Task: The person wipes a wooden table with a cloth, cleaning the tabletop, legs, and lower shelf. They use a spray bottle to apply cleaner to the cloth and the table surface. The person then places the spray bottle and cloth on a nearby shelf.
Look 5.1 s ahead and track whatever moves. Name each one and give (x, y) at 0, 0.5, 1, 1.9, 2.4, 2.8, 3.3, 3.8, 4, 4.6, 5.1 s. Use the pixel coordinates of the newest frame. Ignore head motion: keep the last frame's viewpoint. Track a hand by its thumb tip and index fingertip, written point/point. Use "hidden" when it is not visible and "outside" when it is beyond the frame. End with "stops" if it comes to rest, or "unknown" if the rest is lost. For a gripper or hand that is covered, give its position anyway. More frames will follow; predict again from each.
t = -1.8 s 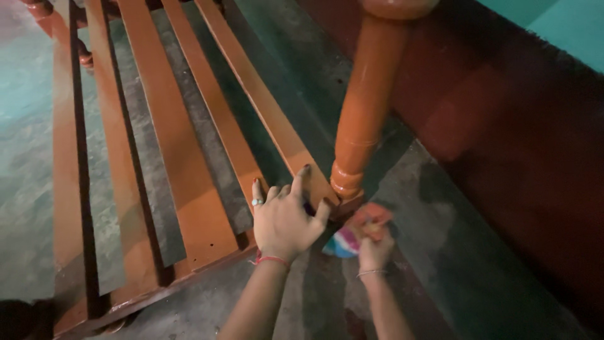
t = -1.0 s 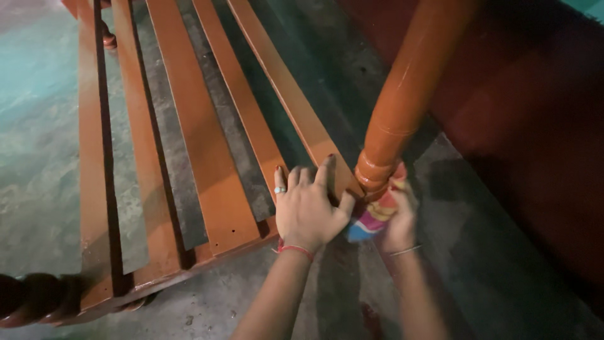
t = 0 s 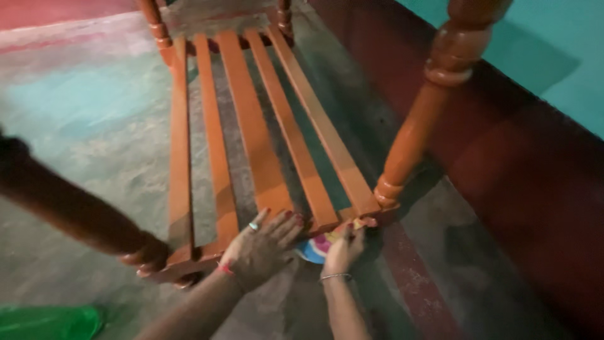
multicolored striped cloth: (330, 241) (237, 253) (107, 182) (92, 123) outside (108, 112) (4, 40) (131, 132) (139, 145) (88, 171) (201, 249)
left hand: (292, 257)/(299, 223) (212, 243)/(217, 209) outside outside/(85, 73) (17, 78)/(115, 78) (20, 85)/(119, 86) (6, 80)/(112, 80) (50, 112)/(119, 116) (48, 116)/(118, 116) (52, 129)/(132, 137) (48, 130)/(134, 140)
right hand: (349, 222)/(353, 217) (244, 235)/(259, 215) (113, 199)/(123, 139) (114, 170)/(62, 142) (45, 79)/outside (145, 149)/(94, 96) (42, 113)/outside (128, 172)/(82, 141) (135, 189)/(102, 160) (65, 162)/(109, 94) (180, 229)/(204, 202)

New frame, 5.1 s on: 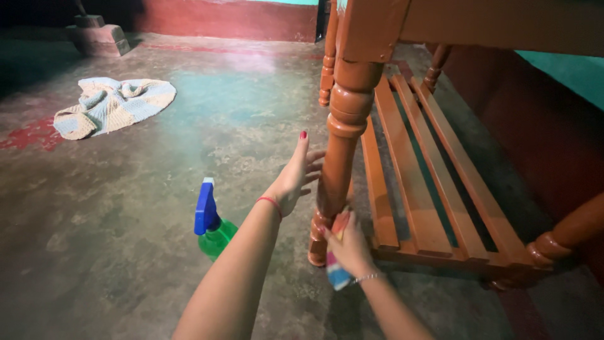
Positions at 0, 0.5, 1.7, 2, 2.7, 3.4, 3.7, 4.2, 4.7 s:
multicolored striped cloth: (339, 247) (348, 163) (356, 245) (296, 205) (271, 231) outside outside outside outside
green spray bottle with blue nozzle: (215, 233) (215, 233) (215, 233) (215, 233) (231, 240) (238, 32) outside outside hidden
left hand: (303, 134)/(326, 150) (293, 135)/(317, 151) (300, 165)/(300, 159) (226, 162)/(234, 140) (266, 210)/(265, 182) (232, 4)/outside outside outside outside
right hand: (327, 226)/(346, 210) (324, 198)/(319, 164) (351, 271)/(337, 260) (303, 231)/(281, 214) (270, 202)/(272, 182) (239, 15)/outside outside outside outside

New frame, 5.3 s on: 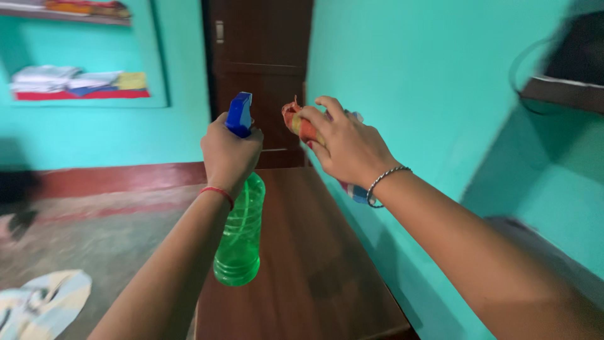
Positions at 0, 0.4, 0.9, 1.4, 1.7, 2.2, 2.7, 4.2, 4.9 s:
multicolored striped cloth: (313, 134) (438, 161) outside outside outside outside outside (542, 258) (602, 254)
green spray bottle with blue nozzle: (241, 203) (347, 202) (500, 239) outside outside outside outside outside outside
left hand: (256, 130)/(247, 127) (378, 146)/(355, 138) (532, 200)/(503, 187) outside outside outside outside (544, 320)/(562, 301) (595, 282)/(599, 249)
right hand: (315, 148)/(304, 114) (443, 172)/(416, 147) (603, 257)/(562, 218) outside outside outside outside outside outside

